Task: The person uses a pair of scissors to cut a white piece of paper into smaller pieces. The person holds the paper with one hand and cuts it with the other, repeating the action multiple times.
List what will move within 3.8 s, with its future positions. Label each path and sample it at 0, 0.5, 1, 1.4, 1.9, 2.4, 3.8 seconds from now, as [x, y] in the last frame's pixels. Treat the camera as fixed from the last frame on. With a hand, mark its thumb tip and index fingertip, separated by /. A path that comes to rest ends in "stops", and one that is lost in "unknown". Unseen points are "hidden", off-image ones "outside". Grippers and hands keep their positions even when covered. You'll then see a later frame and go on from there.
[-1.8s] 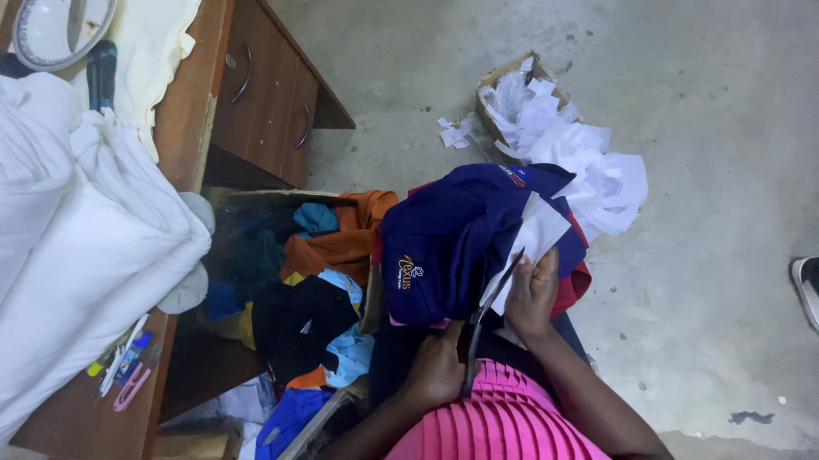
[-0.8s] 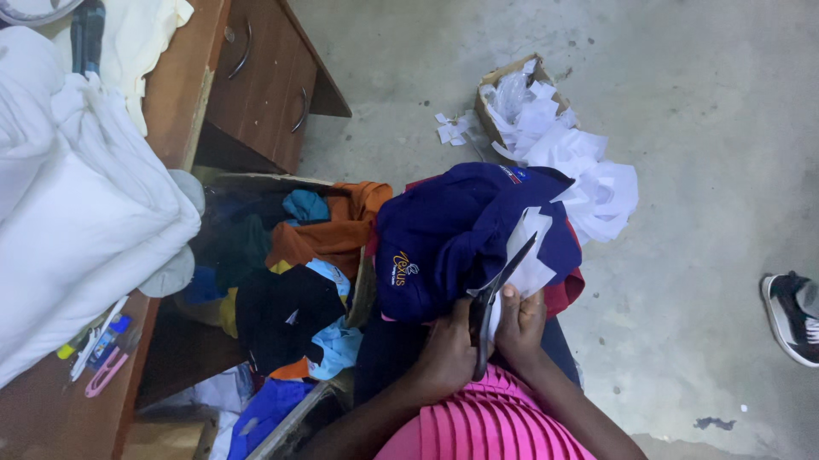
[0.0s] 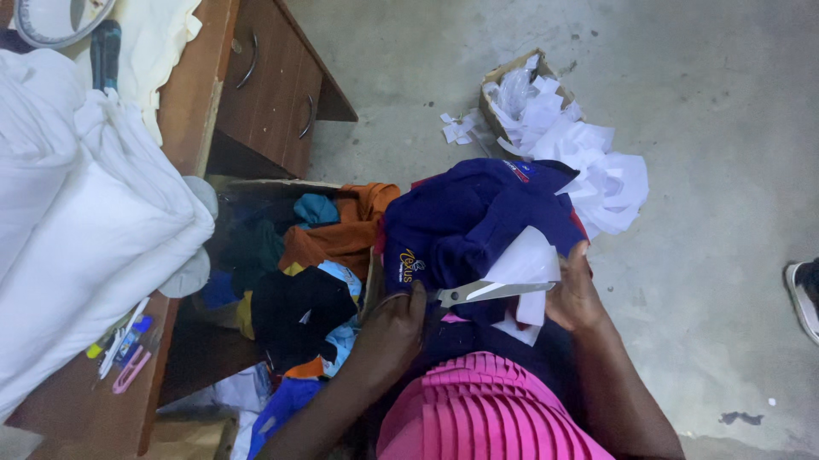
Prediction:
black-handled scissors: [450, 296] [453, 320] [473, 315] [481, 312] [462, 317] [460, 328] [445, 323]
white paper piece: [526, 266] [545, 271] [546, 278] [540, 288] [540, 299] [588, 253] [523, 241]
left hand: [413, 324]/[421, 284] [430, 358]/[442, 319] [453, 357]/[458, 316] [457, 357]/[459, 332] [416, 345]/[434, 306] [434, 362]/[451, 323] [428, 365]/[436, 334]
right hand: [571, 250]/[514, 259] [532, 281]/[539, 285] [523, 300]/[526, 275] [519, 308]/[513, 304] [561, 280]/[539, 299] [597, 252]/[605, 284] [524, 249]/[525, 271]

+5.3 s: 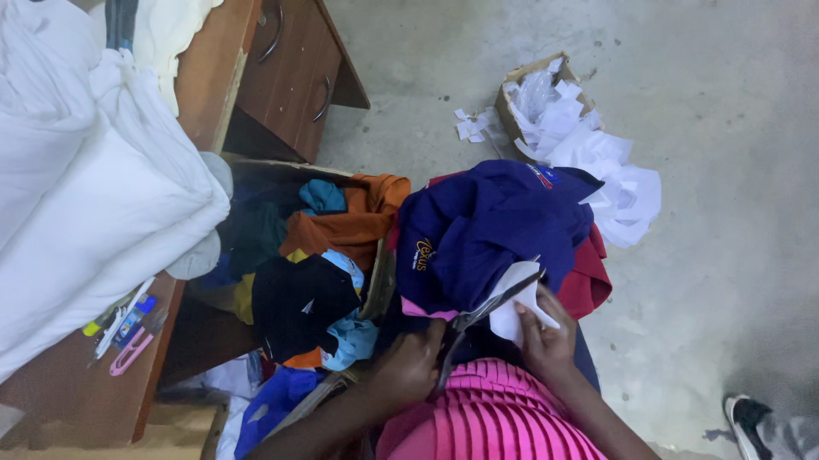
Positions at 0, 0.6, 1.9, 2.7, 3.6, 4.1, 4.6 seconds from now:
black-handled scissors: [463, 321] [452, 326] [376, 249] [409, 243] [408, 251] [403, 238] [458, 276]
navy embroidered shirt: [484, 230] [485, 231] [495, 226] [497, 228] [501, 243] [495, 241] [507, 218]
white paper piece: [516, 300] [509, 321] [690, 198] hidden hidden hidden hidden
left hand: [442, 362]/[447, 337] [422, 368]/[427, 340] [398, 280]/[393, 266] [449, 289]/[429, 255] [433, 270]/[403, 250] [427, 269]/[408, 239] [480, 312]/[463, 280]
right hand: [524, 308]/[521, 303] [510, 313]/[496, 288] [679, 198]/[677, 187] [640, 234]/[613, 258] [580, 225]/[576, 231] [548, 272]/[532, 257] [526, 238]/[512, 228]

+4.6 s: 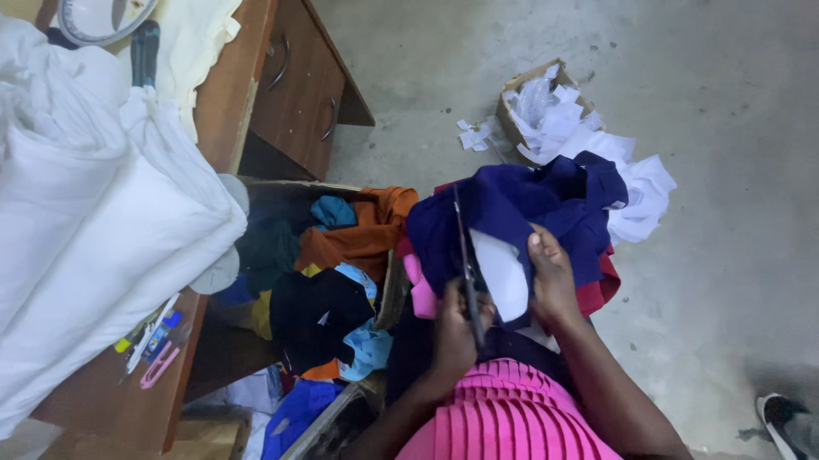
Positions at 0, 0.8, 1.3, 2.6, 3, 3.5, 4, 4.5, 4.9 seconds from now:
black-handled scissors: [467, 275] [442, 237] [399, 219] [403, 244] [439, 241] [486, 286] [467, 254] [468, 338] [482, 310]
navy embroidered shirt: [512, 217] [518, 237] [519, 234] [526, 227] [531, 231] [492, 230] [502, 235] [482, 233] [479, 230]
white paper piece: [502, 275] [510, 341] [463, 312] [457, 266] [490, 253] [572, 236] [519, 216] [549, 199] [541, 217]
left hand: [491, 308]/[472, 278] [467, 269]/[448, 246] [442, 250]/[426, 227] [439, 273]/[416, 244] [476, 282]/[467, 257] [505, 329]/[496, 287] [477, 296]/[473, 270] [449, 386]/[451, 358] [471, 354]/[468, 330]
right hand: [531, 233]/[516, 225] [489, 320]/[489, 287] [496, 289]/[500, 318] [506, 279]/[510, 258] [479, 304]/[479, 277] [568, 249]/[550, 256] [527, 216]/[524, 219] [552, 200]/[548, 182] [541, 228]/[546, 210]

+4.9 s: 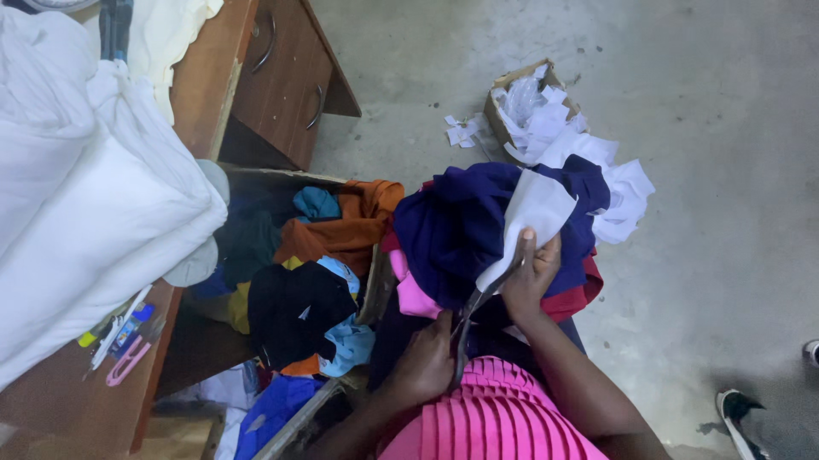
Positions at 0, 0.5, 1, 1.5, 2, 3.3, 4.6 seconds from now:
black-handled scissors: [468, 310] [473, 308] [475, 308] [474, 305] [476, 298] [461, 322] [454, 328]
navy embroidered shirt: [467, 230] [464, 228] [464, 228] [462, 226] [474, 223] [492, 228] [494, 232]
white paper piece: [531, 220] [531, 236] [530, 250] [525, 257] [524, 266] [522, 309] [513, 329]
left hand: [456, 354]/[454, 330] [464, 351]/[459, 320] [475, 357]/[467, 319] [478, 355]/[467, 317] [481, 348]/[475, 327] [431, 366]/[440, 315] [420, 361]/[427, 338]
right hand: [532, 231]/[537, 212] [528, 257]/[541, 235] [528, 277]/[543, 258] [520, 292]/[530, 268] [511, 303]/[512, 285] [529, 300]/[518, 305] [518, 317]/[516, 304]

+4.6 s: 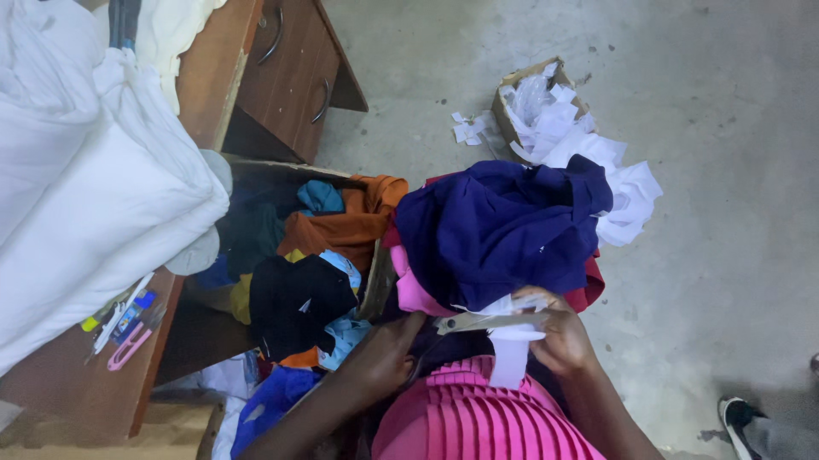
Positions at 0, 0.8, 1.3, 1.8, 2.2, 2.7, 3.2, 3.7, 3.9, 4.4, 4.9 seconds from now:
black-handled scissors: [452, 325] [434, 339] [438, 248] [431, 221] [438, 326] [438, 323] [452, 316] [461, 296] [430, 266] [426, 238] [470, 213]
navy embroidered shirt: [496, 230] [503, 233] [507, 229] [506, 228] [491, 217] [489, 222] [493, 225] [499, 230] [499, 230] [499, 230] [516, 237]
white paper piece: [512, 328] [604, 266] [471, 285] [506, 280] [520, 263] [517, 275] [505, 297] [486, 327] [550, 313] [642, 201] hidden
small white paper scrap: hidden hidden hidden hidden hidden hidden hidden hidden [453, 262] [453, 262] [502, 226]
left hand: [417, 356]/[425, 333] [408, 363]/[429, 335] [459, 283]/[433, 241] [460, 257]/[445, 235] [423, 362]/[430, 334] [415, 367]/[425, 335] [430, 358]/[437, 331] [448, 332]/[448, 315] [439, 300]/[433, 278] [442, 267]/[434, 245] [484, 237]/[475, 211]
right hand: [518, 316]/[516, 303] [587, 261]/[597, 281] [459, 289]/[462, 293] [505, 288]/[492, 284] [515, 256]/[512, 278] [508, 273]/[525, 288] [501, 296]/[496, 281] [482, 317]/[473, 304] [549, 304]/[534, 297] [655, 196]/[657, 190] [606, 174]/[599, 165]

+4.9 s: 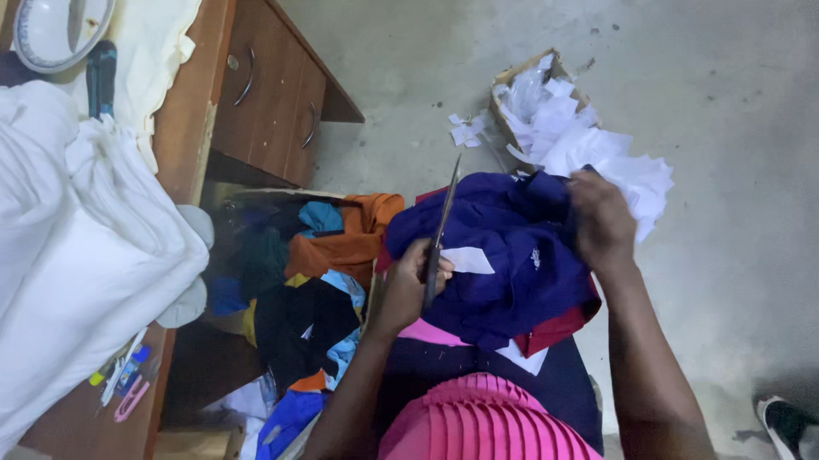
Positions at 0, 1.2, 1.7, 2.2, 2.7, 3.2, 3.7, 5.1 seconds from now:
black-handled scissors: [435, 248] [436, 367] [435, 343] [438, 323] [411, 268] [405, 265] [416, 275] [419, 265]
navy embroidered shirt: [493, 262] [456, 264] [467, 259] [483, 262] [476, 264] [493, 262] [472, 269] [283, 365]
small white paper scrap: [467, 261] [486, 278] [459, 303] [449, 327] [568, 271] hidden hidden hidden
left hand: [450, 273]/[441, 245] [426, 418]/[427, 396] [435, 390]/[433, 361] [443, 372]/[435, 351] [441, 299]/[396, 266] [435, 290]/[406, 267] [459, 320]/[425, 272] [422, 298]/[407, 280]
right hand: [574, 198]/[565, 190] [486, 285]/[477, 288] [460, 316]/[452, 305] [449, 330]/[441, 318] [562, 273]/[548, 270] [613, 184]/[609, 168] [491, 292]/[485, 267] [443, 331]/[450, 292]

